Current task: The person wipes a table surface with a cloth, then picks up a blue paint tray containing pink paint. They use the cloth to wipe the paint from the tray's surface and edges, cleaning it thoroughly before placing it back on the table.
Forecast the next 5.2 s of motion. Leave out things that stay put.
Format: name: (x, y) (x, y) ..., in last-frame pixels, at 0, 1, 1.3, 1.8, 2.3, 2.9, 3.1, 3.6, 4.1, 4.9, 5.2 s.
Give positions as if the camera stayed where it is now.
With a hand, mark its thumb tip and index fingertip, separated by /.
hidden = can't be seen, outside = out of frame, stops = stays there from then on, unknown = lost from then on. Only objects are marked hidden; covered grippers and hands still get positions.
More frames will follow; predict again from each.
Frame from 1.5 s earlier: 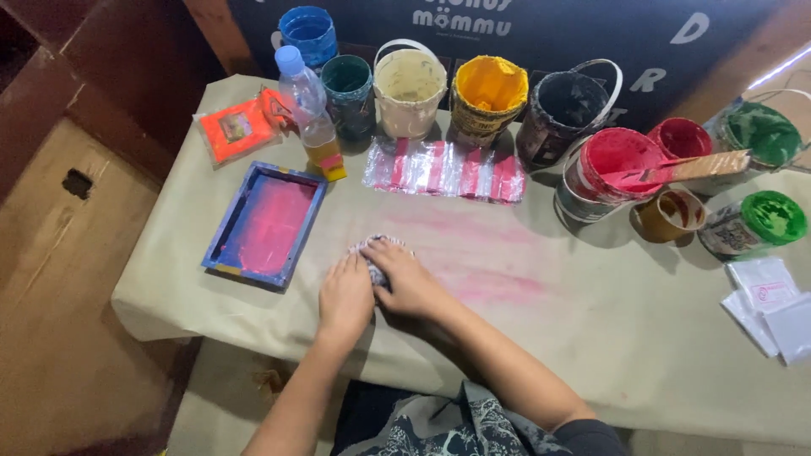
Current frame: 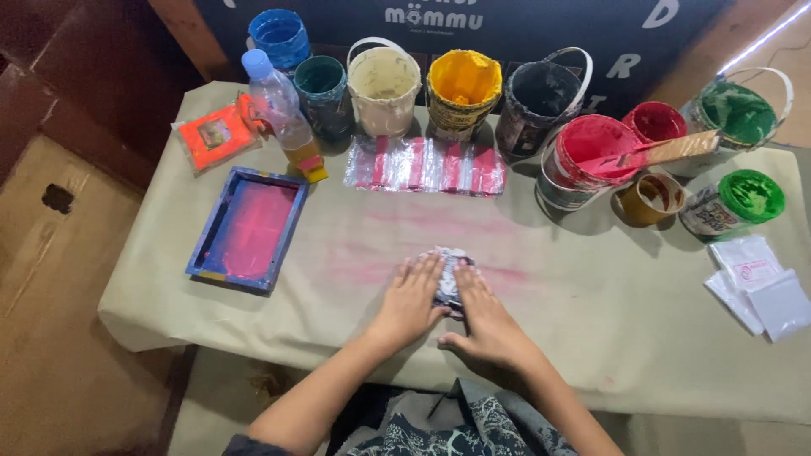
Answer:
black and white patterned cloth: (449, 279) (344, 230) (332, 291) (328, 241) (326, 227) (333, 268) (344, 241) (389, 262) (371, 287) (474, 243) (479, 244)
small yellow squeegee with pink edge: (313, 168) (313, 168) (313, 168) (313, 168) (313, 168) (313, 168) (313, 168) (313, 168) (314, 176) (480, 197) (488, 203)
left hand: (451, 313)/(443, 261) (339, 247)/(328, 211) (337, 314)/(314, 276) (330, 262)/(315, 230) (338, 253)/(314, 222) (337, 294)/(319, 260) (346, 262)/(331, 228) (366, 272)/(370, 239) (345, 300)/(346, 269) (467, 252)/(467, 221) (480, 226)/(477, 206)
right hand: (441, 345)/(455, 270) (337, 274)/(333, 216) (342, 346)/(318, 282) (337, 266)/(327, 236) (335, 252)/(326, 225) (344, 300)/(322, 255) (352, 273)/(337, 225) (360, 192)/(356, 187) (326, 178)/(325, 177) (482, 210)/(487, 204) (487, 214)/(493, 207)

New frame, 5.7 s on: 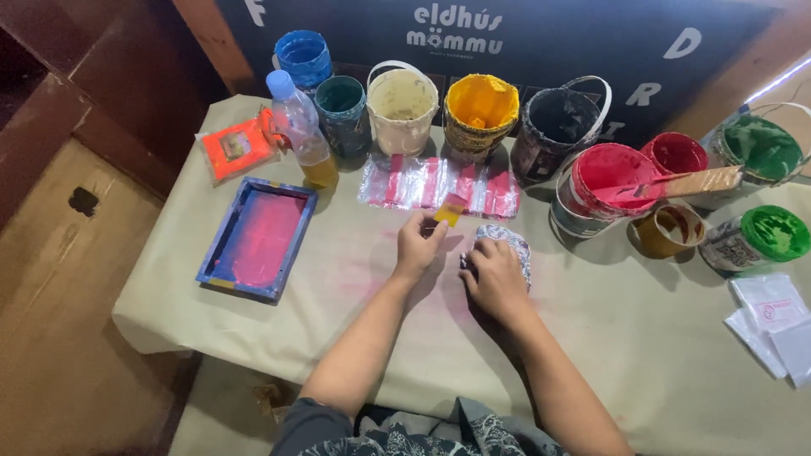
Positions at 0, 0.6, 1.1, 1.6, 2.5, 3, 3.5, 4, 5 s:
black and white patterned cloth: (504, 251) (503, 254) (530, 266) (535, 269) (527, 260) (537, 263) (517, 267) (525, 266) (535, 265)
small yellow squeegee with pink edge: (450, 210) (474, 226) (477, 229) (484, 231) stops
left hand: (446, 222)/(440, 217) (476, 237)/(466, 234) (479, 245)/(470, 242) (483, 247)/(477, 243) (478, 246)/(473, 245) (483, 245)/(475, 242) (471, 236)/(465, 229) (475, 232)/(475, 230) (481, 241)/(482, 242)
right hand: (461, 274)/(471, 262) (490, 238)/(492, 236) (484, 241)/(482, 231) (494, 243)/(490, 231) (477, 249)/(471, 235) (500, 243)/(497, 231) (496, 243)/(489, 235) (488, 245)/(483, 235) (489, 243)/(484, 238)

